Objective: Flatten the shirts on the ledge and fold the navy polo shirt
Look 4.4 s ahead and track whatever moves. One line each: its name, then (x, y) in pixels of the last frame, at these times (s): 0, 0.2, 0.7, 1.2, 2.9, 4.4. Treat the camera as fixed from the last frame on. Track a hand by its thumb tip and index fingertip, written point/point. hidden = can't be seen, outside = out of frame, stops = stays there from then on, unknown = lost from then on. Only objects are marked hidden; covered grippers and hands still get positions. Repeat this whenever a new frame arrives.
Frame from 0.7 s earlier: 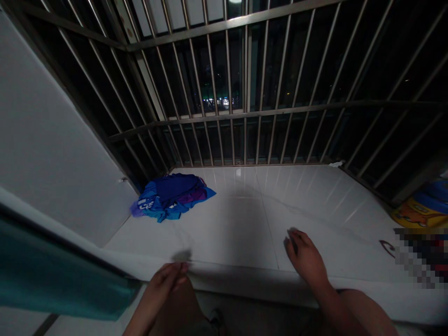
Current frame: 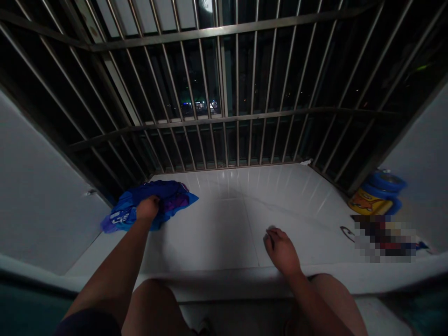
navy polo shirt: (158, 192) (167, 195) (213, 251) (214, 247) (237, 274) (225, 237)
left hand: (159, 200)/(161, 201) (180, 205)/(182, 206) (252, 300)/(255, 298) (201, 241)/(208, 240) unknown
right hand: (268, 237)/(264, 232) (267, 237)/(264, 232) (247, 242)/(248, 241) (226, 261)/(224, 241) (257, 217)/(260, 216) (293, 233)/(305, 226)

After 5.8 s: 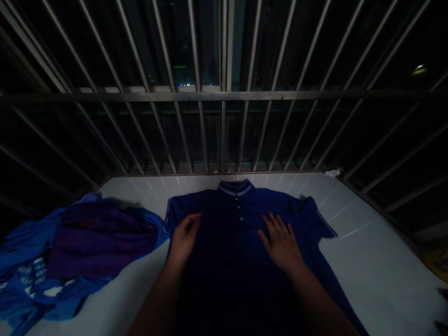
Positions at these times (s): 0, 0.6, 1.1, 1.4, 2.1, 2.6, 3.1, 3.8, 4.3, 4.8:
navy polo shirt: (237, 266) (233, 279) (236, 278) (236, 276) (239, 283) (238, 276) (243, 267) (242, 264) (242, 265) (243, 268)
left hand: (200, 217)/(202, 216) (173, 217)/(168, 220) (174, 219)/(171, 223) (167, 214)/(163, 214) (197, 222)/(186, 205) (177, 208)/(176, 216) (188, 242)/(182, 214) (184, 242)/(191, 222) (173, 240)/(186, 229) (173, 237)/(182, 227)
right hand: (260, 231)/(263, 216) (261, 230)/(264, 217) (261, 229)/(263, 215) (261, 230)/(263, 216) (211, 223)/(215, 217) (203, 219)/(200, 217) (199, 225)/(197, 210) (202, 229)/(189, 215) (201, 215)/(207, 212) (212, 215)/(215, 209)

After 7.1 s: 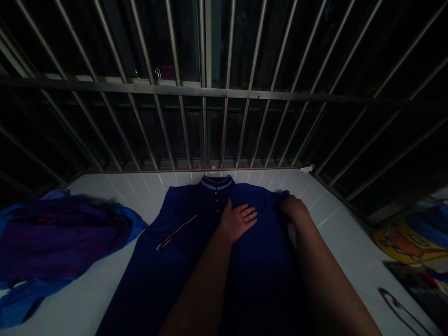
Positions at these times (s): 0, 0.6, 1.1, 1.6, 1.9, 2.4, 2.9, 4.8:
navy polo shirt: (224, 261) (216, 260) (212, 260) (210, 262) (210, 262) (208, 259) (209, 272) (211, 263)
left hand: (231, 196)/(248, 199) (247, 200)/(252, 201) (245, 207)/(245, 209) (240, 207)/(242, 205) (243, 207)/(242, 212) (248, 212)/(245, 213) (249, 211)/(245, 206) (185, 194)/(182, 186)
right hand: (281, 199)/(286, 200) (265, 200)/(269, 200) (264, 200)/(268, 198) (275, 230)/(274, 219) (284, 230)/(282, 226) (252, 202)/(255, 191) (253, 200)/(258, 190) (252, 192)/(246, 186)

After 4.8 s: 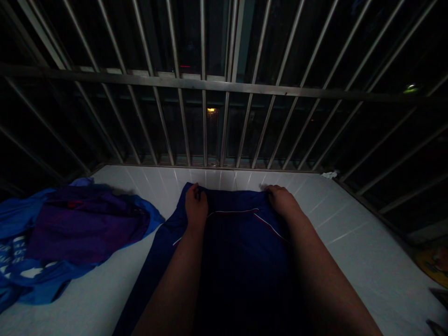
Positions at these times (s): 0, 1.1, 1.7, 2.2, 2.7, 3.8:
navy polo shirt: (227, 266) (227, 262) (227, 265) (227, 270) (230, 267) (235, 273)
right hand: (271, 195)/(264, 189) (274, 191)/(268, 184) (257, 194)/(259, 185) (262, 190)/(260, 186) unknown

